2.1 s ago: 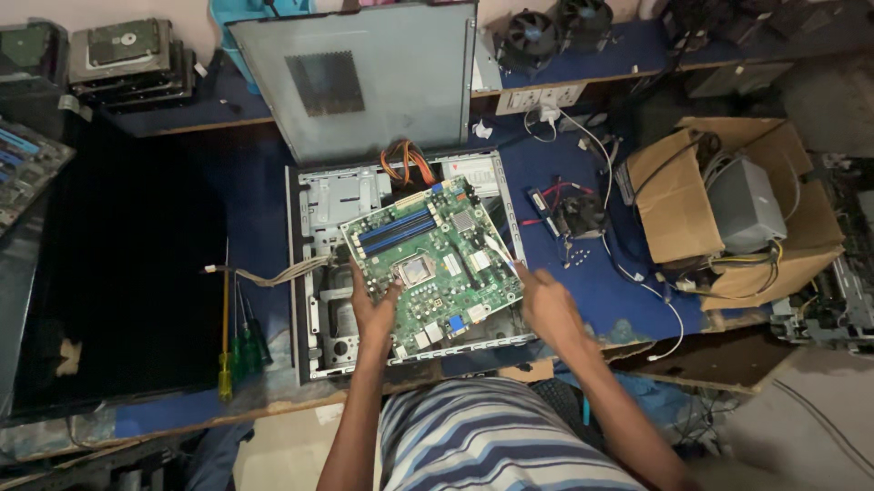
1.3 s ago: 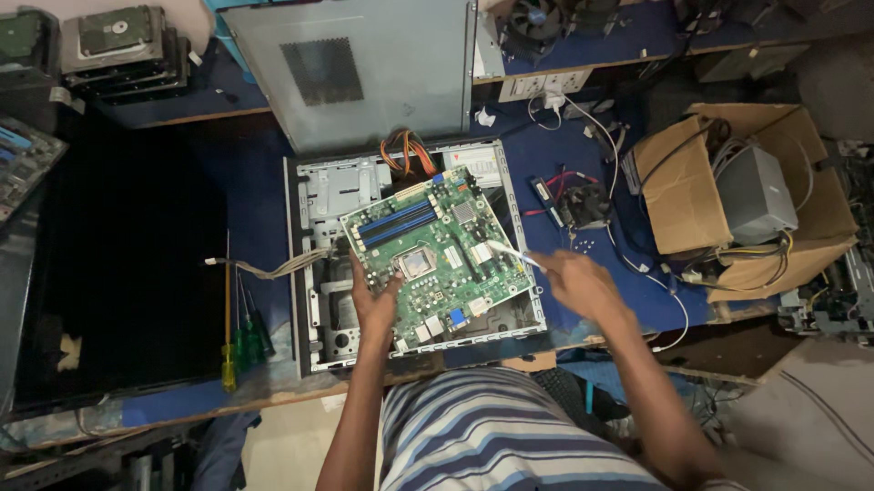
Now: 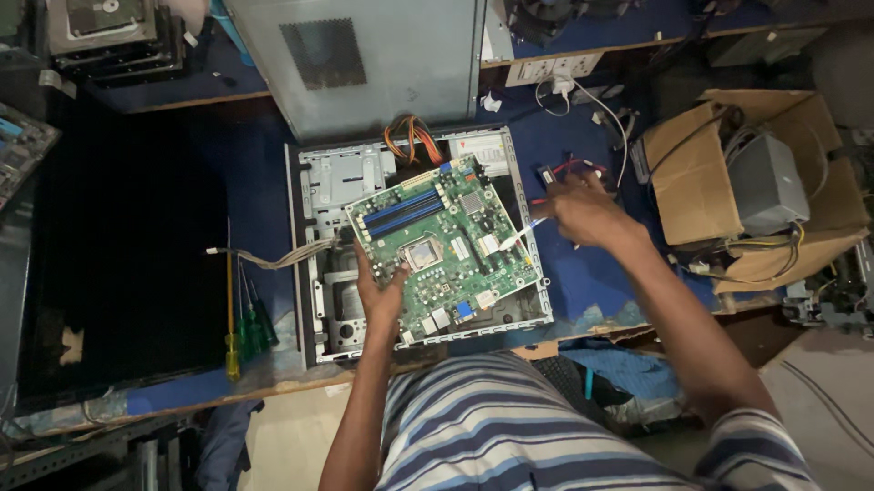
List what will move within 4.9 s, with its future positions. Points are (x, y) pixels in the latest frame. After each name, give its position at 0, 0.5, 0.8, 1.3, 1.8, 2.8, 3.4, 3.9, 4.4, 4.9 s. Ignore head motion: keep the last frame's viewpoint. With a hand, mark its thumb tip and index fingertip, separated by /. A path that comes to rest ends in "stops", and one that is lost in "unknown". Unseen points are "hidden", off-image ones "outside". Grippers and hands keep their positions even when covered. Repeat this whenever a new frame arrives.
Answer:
white and blue toothbrush: (529, 228) (529, 230) (533, 248) (526, 255) (527, 259) (526, 263) (513, 247) (518, 257) (541, 227) (538, 221)
right hand: (569, 222)/(535, 219) (568, 237)/(542, 224) (565, 264)/(545, 246) (551, 283)/(541, 258) (544, 299)/(542, 262) (530, 300)/(531, 266) (524, 281)/(525, 255) (541, 283)/(532, 260) (571, 238)/(554, 225) (563, 226)/(543, 214)

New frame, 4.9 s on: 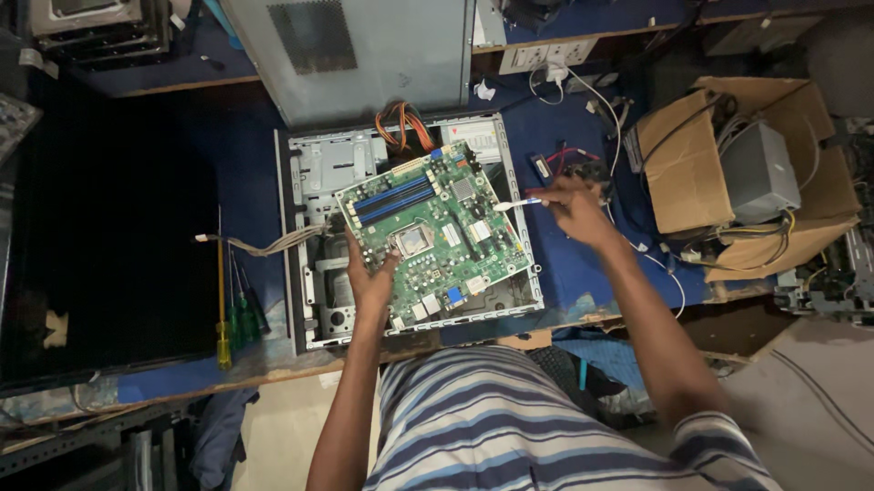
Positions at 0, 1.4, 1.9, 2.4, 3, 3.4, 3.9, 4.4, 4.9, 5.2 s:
white and blue toothbrush: (526, 202) (528, 199) (527, 214) (526, 203) (524, 183) (524, 181) (517, 176) (509, 192) (502, 202) (488, 193)
right hand: (550, 207)/(530, 195) (560, 207)/(539, 193) (558, 227)/(542, 216) (552, 216)/(537, 201) (546, 185)/(530, 176) (552, 191)/(534, 176) (549, 185)/(527, 172) (538, 205)/(519, 187) (529, 225)/(521, 210) (511, 222)/(505, 204)

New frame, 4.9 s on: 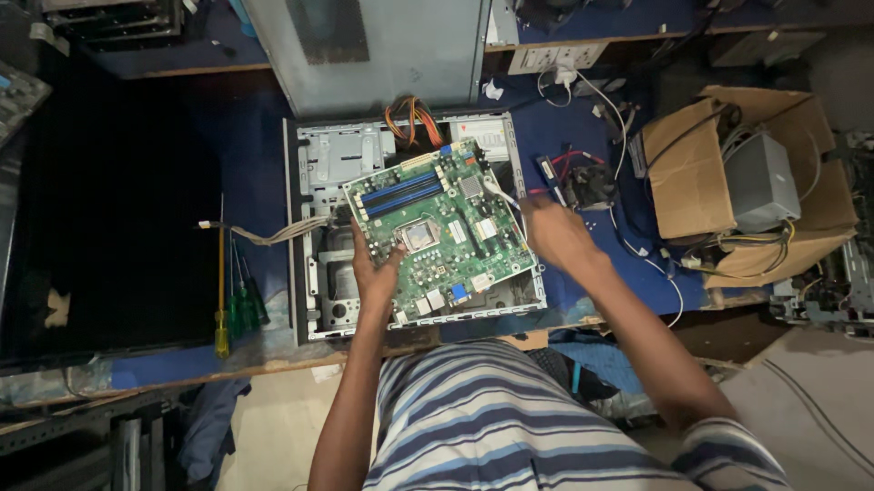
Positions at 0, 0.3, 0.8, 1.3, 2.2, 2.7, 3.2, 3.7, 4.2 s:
white and blue toothbrush: (509, 199) (495, 190) (492, 195) (489, 187) (517, 193) (504, 182) (495, 190) stops
right hand: (535, 223)/(528, 208) (518, 219)/(512, 202) (510, 221)/(511, 199) (509, 213)/(507, 195) (539, 207)/(526, 189) (525, 196)/(516, 183) (516, 212)/(516, 200) (510, 216)/(512, 195) (521, 218)/(520, 209)

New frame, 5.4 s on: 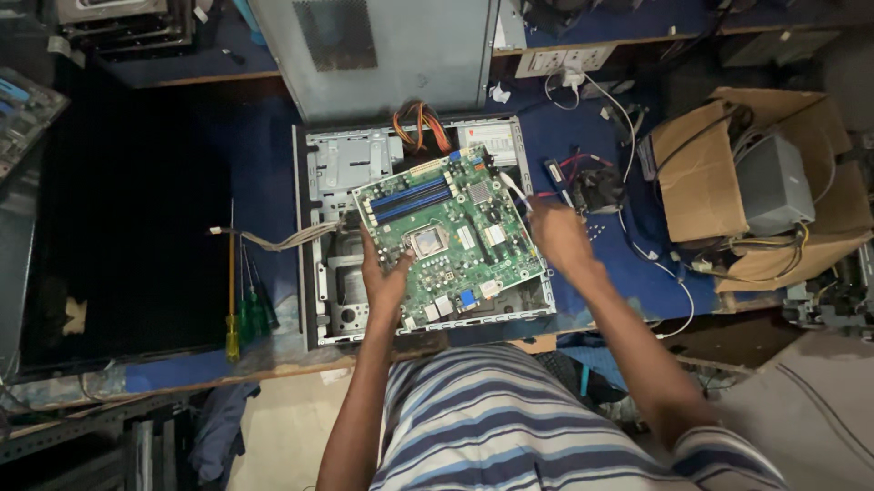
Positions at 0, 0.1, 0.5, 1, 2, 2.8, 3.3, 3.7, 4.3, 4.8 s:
white and blue toothbrush: (519, 195) (519, 194) (519, 190) (519, 195) (499, 189) (504, 195) (518, 188) (522, 180) (525, 183) (510, 185)
right hand: (532, 216)/(528, 198) (531, 214)/(531, 199) (539, 214)/(531, 195) (539, 217)/(530, 199) (523, 217)/(518, 188) (520, 232)/(520, 199) (552, 205)/(533, 187) (557, 183)/(538, 170) (558, 197)/(538, 176) (537, 207)/(535, 198)

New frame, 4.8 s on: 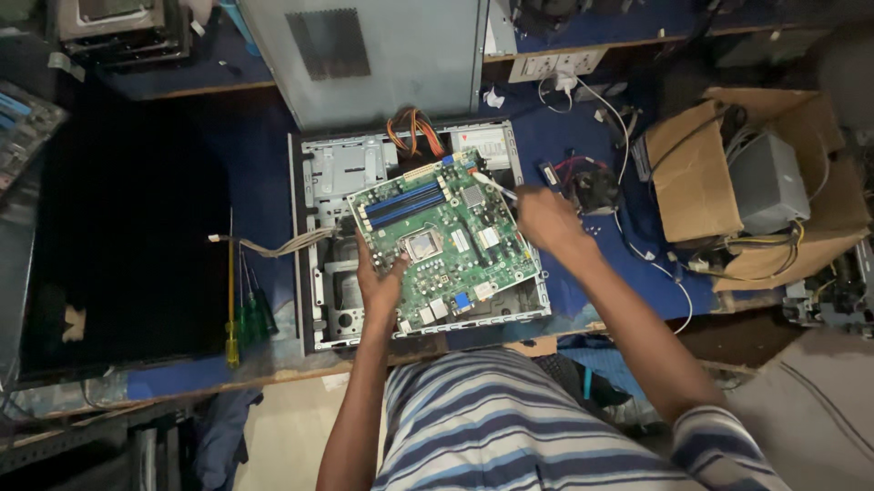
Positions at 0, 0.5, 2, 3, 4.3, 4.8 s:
white and blue toothbrush: (500, 188) (505, 201) (501, 209) (516, 192) (526, 195) (511, 205)
right hand: (527, 210)/(525, 200) (525, 229)/(529, 222) (523, 242)/(523, 229) (544, 207)/(532, 200) (550, 200)/(536, 188) (530, 222)/(523, 203)

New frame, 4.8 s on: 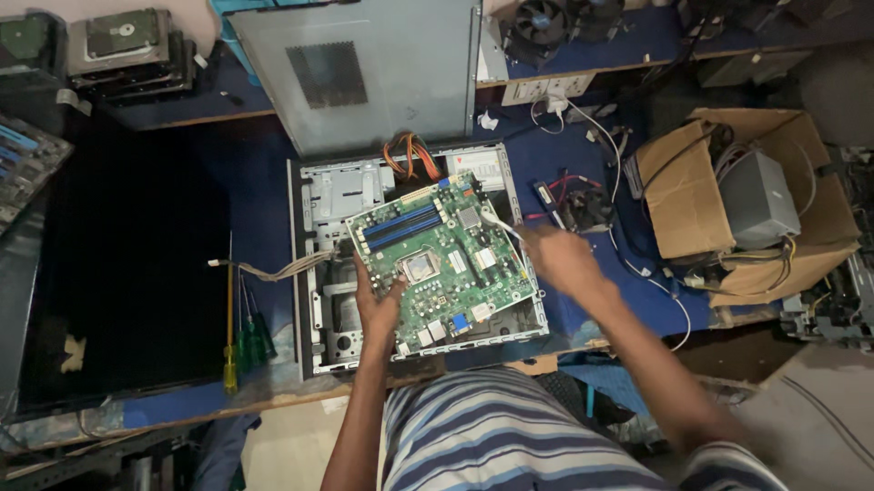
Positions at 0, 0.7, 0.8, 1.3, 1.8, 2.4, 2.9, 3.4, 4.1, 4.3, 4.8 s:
white and blue toothbrush: (508, 229) (497, 232) (490, 227) (480, 214) (481, 213) (491, 217) (500, 212) (503, 209) (501, 212) (501, 212) (481, 206)
right hand: (528, 246)/(520, 227) (510, 266)/(507, 237) (506, 257)/(505, 231) (495, 241)/(496, 217) (502, 250)/(497, 216) (515, 247)/(505, 215) (534, 221)/(515, 207) (531, 219)/(517, 208) (531, 225)/(514, 209) (533, 224)/(513, 209) (512, 230)/(495, 207)

